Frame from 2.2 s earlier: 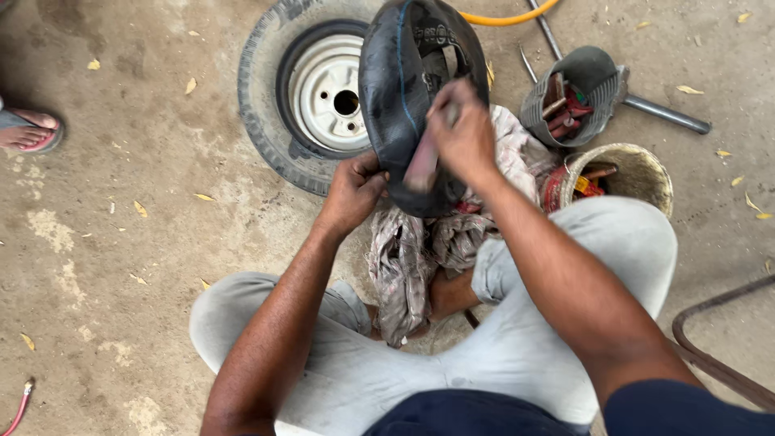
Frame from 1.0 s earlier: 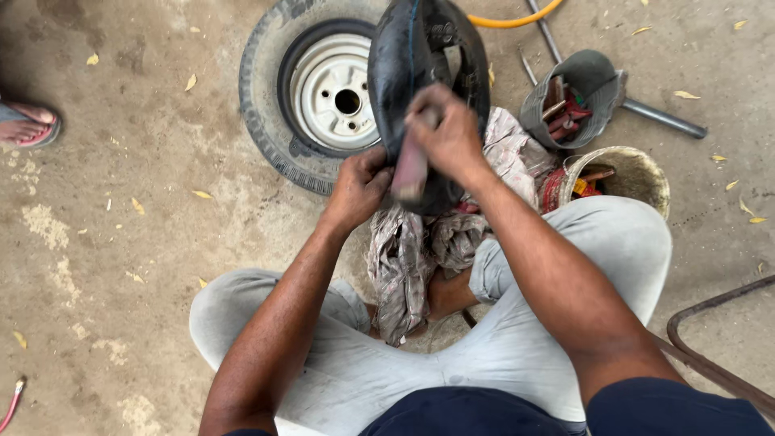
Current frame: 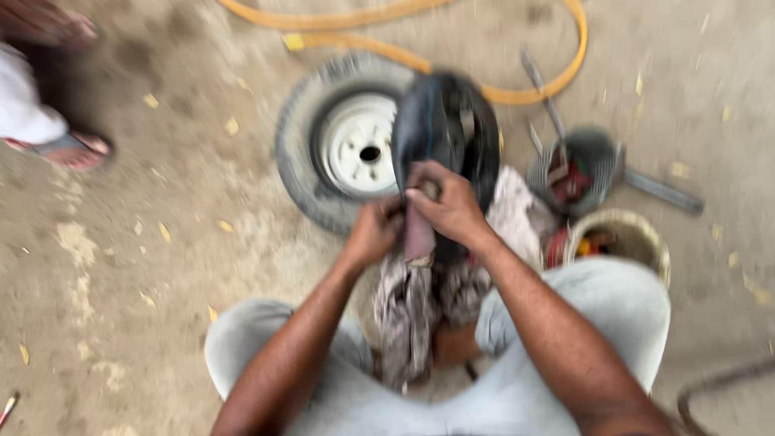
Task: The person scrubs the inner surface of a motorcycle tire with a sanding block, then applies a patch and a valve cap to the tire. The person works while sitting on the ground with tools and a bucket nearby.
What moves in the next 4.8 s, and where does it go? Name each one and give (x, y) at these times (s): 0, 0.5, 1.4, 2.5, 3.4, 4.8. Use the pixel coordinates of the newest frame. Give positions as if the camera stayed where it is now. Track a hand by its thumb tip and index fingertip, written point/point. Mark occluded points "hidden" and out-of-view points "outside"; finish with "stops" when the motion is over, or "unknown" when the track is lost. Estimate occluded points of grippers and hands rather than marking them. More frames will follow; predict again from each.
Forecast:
reddish sanding block: (420, 228) (440, 203) hidden (421, 240) (429, 225) (419, 226)
black rubber inner tube: (441, 155) (431, 169) (467, 162) (449, 178) (433, 169) (434, 174)
left hand: (403, 216)/(414, 201) (401, 223)/(410, 213) (463, 229)/(469, 212) (400, 235)/(413, 224) (382, 222)/(383, 218) (381, 222)/(387, 209)
right hand: (414, 192)/(421, 180) (443, 170)/(451, 165) (415, 184)/(420, 176) (424, 207)/(431, 197) (426, 192)/(434, 178) (415, 196)/(420, 183)

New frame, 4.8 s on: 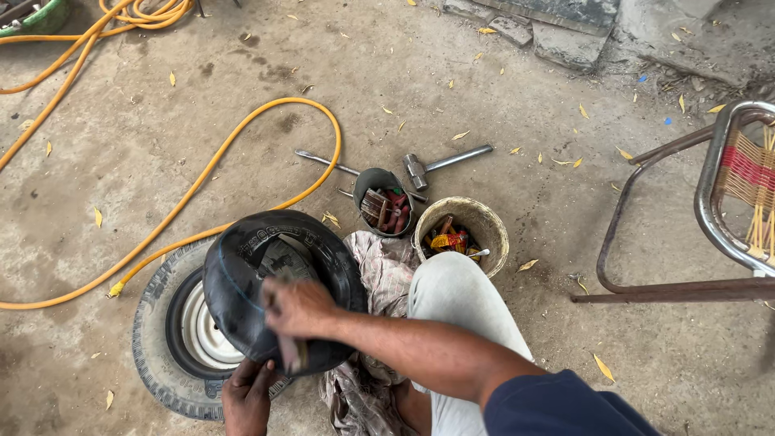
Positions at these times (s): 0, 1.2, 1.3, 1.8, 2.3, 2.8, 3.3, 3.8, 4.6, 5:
reddish sanding block: (289, 342) (281, 376) (281, 355) (283, 348) (247, 350) (275, 351) (289, 340) (275, 377) (286, 340) (285, 324)
black rubber inner tube: (279, 288) (284, 287) (280, 297) (277, 288) (245, 231) (278, 294) (280, 290) (281, 285) (285, 289) (274, 284)
left hand: (268, 363)/(266, 348) (269, 365)/(272, 354) (268, 367)/(269, 357) (261, 371)/(263, 355) (236, 335)/(241, 325) (268, 372)/(268, 356) (265, 366)/(266, 354) (266, 367)/(267, 362) (271, 362)/(268, 346) (265, 358)/(264, 358)
right hand: (263, 326)/(261, 312) (264, 353)/(258, 339) (264, 339)/(261, 325) (257, 321)/(258, 304) (220, 322)/(219, 305) (262, 331)/(261, 316) (260, 326)/(259, 312) (257, 346)/(251, 331) (267, 315)/(269, 305) (264, 301)/(269, 285)

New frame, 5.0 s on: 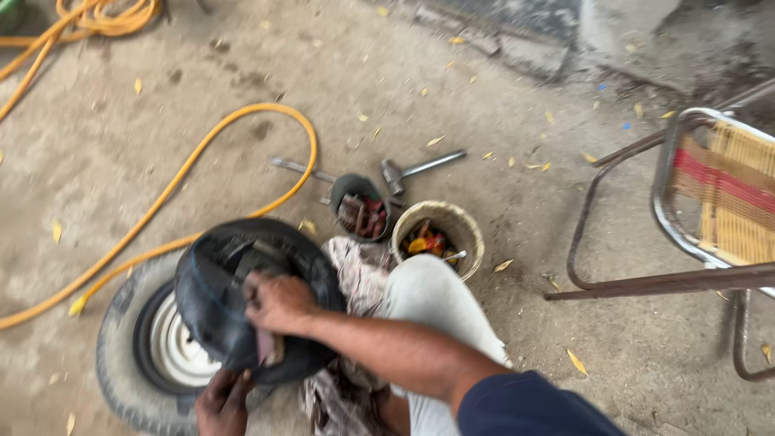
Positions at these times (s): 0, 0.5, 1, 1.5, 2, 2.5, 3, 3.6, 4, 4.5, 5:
reddish sanding block: (268, 337) (258, 384) (263, 327) (266, 357) (251, 329) (283, 344) (274, 351) (270, 378) (264, 377) (278, 331) (265, 391)
black rubber inner tube: (254, 298) (234, 299) (237, 296) (239, 295) (232, 299) (250, 310) (258, 311) (258, 309) (262, 304) (263, 314) (264, 311)
left hand: (246, 375)/(244, 375) (247, 370)/(248, 350) (250, 375)/(254, 349) (252, 371)/(249, 348) (254, 372)/(250, 348) (266, 378)/(260, 360) (267, 378)/(263, 361) (258, 380)/(259, 359) (260, 385)/(262, 368) (265, 385)/(267, 364) (263, 380)/(258, 361)
right hand: (246, 314)/(251, 298) (226, 342)/(226, 334) (248, 312)/(246, 302) (241, 311)/(243, 302) (242, 304)/(242, 297) (258, 316)/(259, 307) (257, 327)/(256, 321) (246, 336)/(245, 326) (244, 341)/(241, 331) (258, 308)/(261, 296) (234, 359)/(232, 350)

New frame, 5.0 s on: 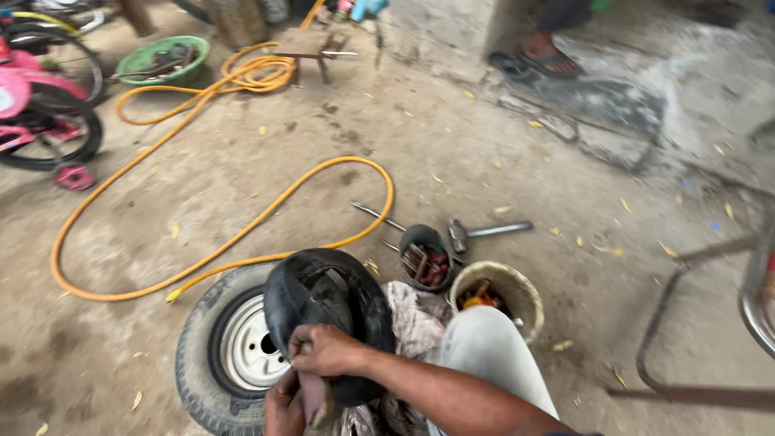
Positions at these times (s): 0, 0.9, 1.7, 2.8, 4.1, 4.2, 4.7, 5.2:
reddish sanding block: (315, 390) (323, 363) (312, 381) (309, 381) (316, 394) (320, 356) (312, 391) (312, 344)
black rubber inner tube: (325, 320) (321, 328) (324, 309) (324, 311) (331, 309) (324, 312) (316, 323) (301, 294)
left hand: (310, 384)/(311, 365) (302, 384)/(301, 357) (294, 380)/(297, 355) (299, 382)/(301, 372) (302, 379)/(303, 364) (302, 382)/(302, 368) (299, 394)/(298, 371) (294, 365)/(299, 346)
right hand: (296, 352)/(296, 344) (310, 345)/(310, 334) (299, 349)/(300, 335) (296, 352)/(295, 340) (300, 352)/(298, 339) (312, 335)/(312, 326) (299, 348)/(299, 336) (298, 317)/(300, 307)

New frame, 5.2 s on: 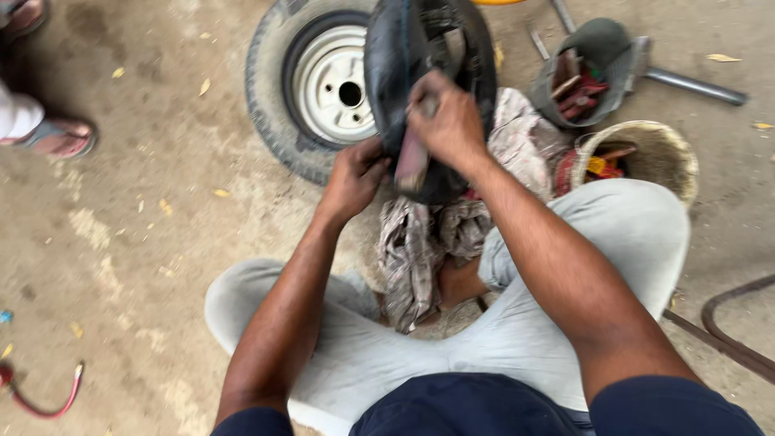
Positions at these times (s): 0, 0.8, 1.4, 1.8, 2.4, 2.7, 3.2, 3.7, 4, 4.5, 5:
reddish sanding block: (414, 153) (423, 136) (422, 136) (426, 134) (416, 157) (411, 165) (425, 150) (403, 179) (405, 191) (426, 151) (412, 185)
black rubber inner tube: (426, 87) (414, 81) (416, 88) (414, 86) (416, 112) (418, 107) (414, 110) (418, 102) (416, 103) (413, 116) (418, 110)
left hand: (385, 164)/(398, 147) (387, 150)/(393, 144) (386, 157)/(396, 147) (383, 156)/(393, 146) (392, 173)/(401, 165) (390, 172)/(397, 165) (388, 168)/(398, 153) stops
right hand: (413, 114)/(420, 103) (418, 92)/(425, 83) (422, 101)/(427, 93) (425, 98)/(430, 90) (413, 121)/(417, 112) (407, 126)/(410, 118) (418, 120)/(424, 108) (402, 130)/(407, 120) (408, 136)/(410, 120) (418, 120)/(423, 112) (408, 127)/(413, 117)

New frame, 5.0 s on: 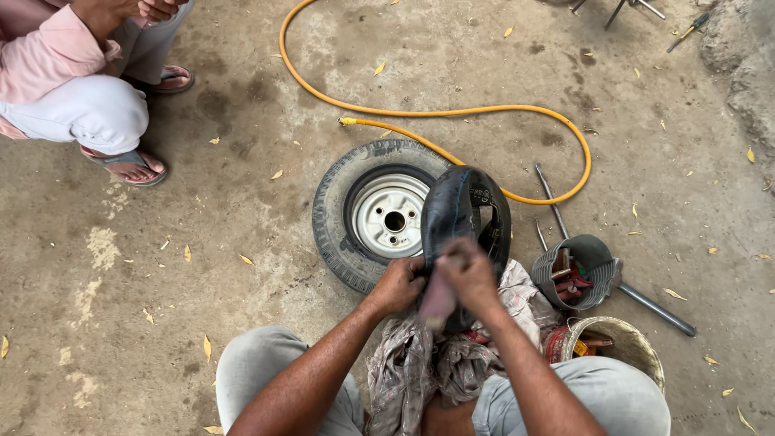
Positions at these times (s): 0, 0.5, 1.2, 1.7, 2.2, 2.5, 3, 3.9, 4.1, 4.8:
reddish sanding block: (440, 297) (451, 277) (467, 266) (443, 288) (453, 276) (443, 287) (454, 263) (437, 281) (447, 275) (443, 273)
left hand: (422, 280)/(435, 272) (422, 283)/(429, 278) (428, 280)/(433, 275) (423, 278)/(437, 270) (430, 282)/(442, 274) (429, 278)/(443, 264) (413, 272)/(424, 266) (414, 278)/(426, 266) (411, 275)/(425, 255) (414, 273)/(431, 255)
right hand: (451, 250)/(457, 244) (453, 251)/(459, 245) (463, 241)/(469, 236) (454, 245)/(460, 238) (455, 247)/(461, 241) (445, 252)/(452, 244) (457, 237)/(462, 232) (443, 242)/(450, 235) (453, 239)/(461, 231) (456, 237)/(461, 227)

